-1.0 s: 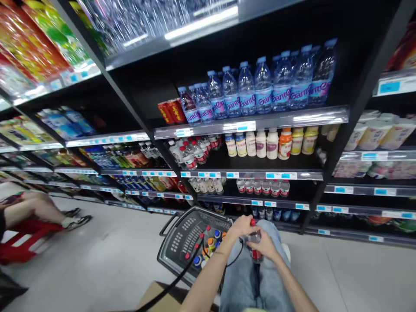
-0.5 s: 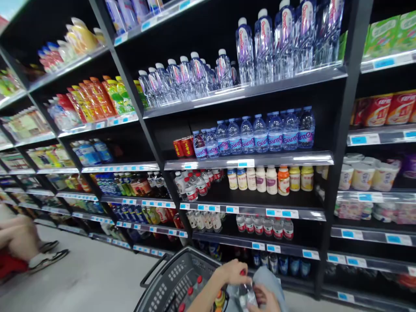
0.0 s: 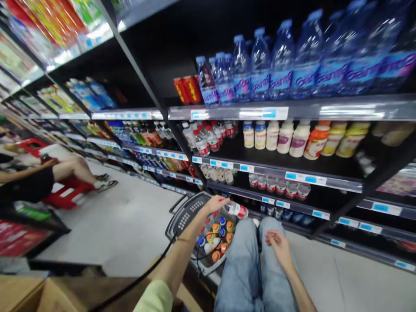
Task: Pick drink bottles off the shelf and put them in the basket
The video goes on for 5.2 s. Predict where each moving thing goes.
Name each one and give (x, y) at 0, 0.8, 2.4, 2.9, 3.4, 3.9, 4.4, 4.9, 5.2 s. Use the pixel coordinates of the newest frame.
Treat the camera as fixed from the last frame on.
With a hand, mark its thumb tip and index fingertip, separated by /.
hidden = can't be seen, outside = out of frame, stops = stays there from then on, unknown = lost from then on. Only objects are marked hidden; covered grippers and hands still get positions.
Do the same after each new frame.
small red-capped water bottle: (224, 227) (199, 219) hidden hidden hidden hidden hidden hidden hidden
small red-capped water bottle: (201, 144) (201, 144) (201, 144) (201, 144) (201, 144) (201, 144) (203, 141) (243, 193) (252, 234)
right hand: (269, 234)/(268, 235) (280, 228)/(284, 230) (271, 224)/(271, 225) (269, 226)/(270, 220) (271, 224)/(272, 218) (272, 225)/(273, 219) (272, 226)/(274, 220) (274, 227)/(276, 221) (280, 227)/(281, 222)

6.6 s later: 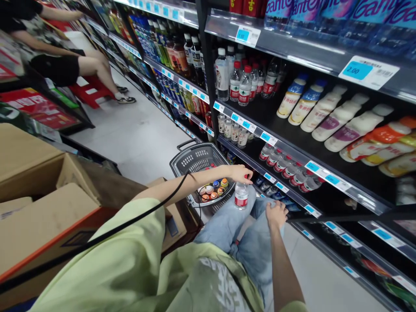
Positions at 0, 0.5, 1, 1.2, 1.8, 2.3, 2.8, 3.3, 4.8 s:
small red-capped water bottle: (242, 192) (239, 191) (238, 188) (237, 187) (247, 183) (247, 182) (244, 181) (249, 184) (208, 165)
left hand: (251, 184)/(247, 182) (249, 185)/(246, 180) (244, 179)/(242, 176) (244, 180)/(243, 177) (250, 180)/(256, 174) (253, 178)/(250, 172) (251, 173)/(248, 173) (255, 176)/(252, 177) (210, 157)/(205, 156)

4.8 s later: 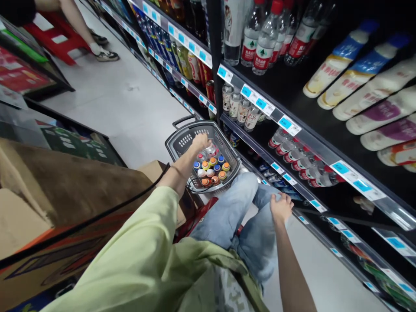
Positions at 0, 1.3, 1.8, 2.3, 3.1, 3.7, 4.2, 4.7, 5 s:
small red-capped water bottle: (266, 41) (266, 41) (266, 41) (266, 41) (266, 41) (268, 34) (285, 130) (264, 182) (267, 174)
right hand: (275, 196)/(279, 194) (269, 183)/(276, 183) (269, 183)/(274, 185) (268, 190)/(271, 187) (264, 187)/(266, 184) (261, 185)/(263, 183) unknown

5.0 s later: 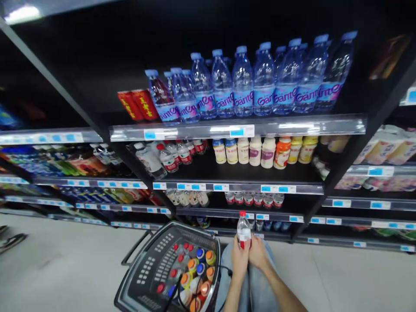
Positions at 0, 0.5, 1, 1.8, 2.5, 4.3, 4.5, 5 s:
small red-capped water bottle: (244, 231) (244, 230) (245, 230) (253, 228) (257, 235) stops
right hand: (245, 243)/(243, 238) (244, 243)/(247, 237) (243, 246)/(247, 232) (253, 236)/(255, 226) (255, 233)/(257, 229) (258, 229)/(259, 227) stops

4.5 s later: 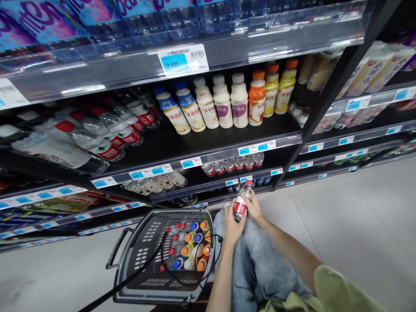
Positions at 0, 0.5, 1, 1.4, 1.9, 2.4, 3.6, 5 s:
small red-capped water bottle: (242, 201) (242, 201) (242, 202) (243, 202) (245, 205) (239, 210) (158, 245) hidden
left hand: (243, 212)/(236, 200) (244, 213)/(236, 200) (242, 212)/(237, 201) (244, 210)/(238, 201) (246, 213)/(241, 202) (242, 220)/(233, 207) (147, 243)/(145, 245) unknown
right hand: (242, 194)/(244, 190) (242, 194)/(244, 190) (243, 193)/(244, 189) (243, 193)/(245, 189) (246, 192)/(246, 190) (234, 219)/(244, 203) (221, 242)/(215, 246) (214, 235)/(208, 242)

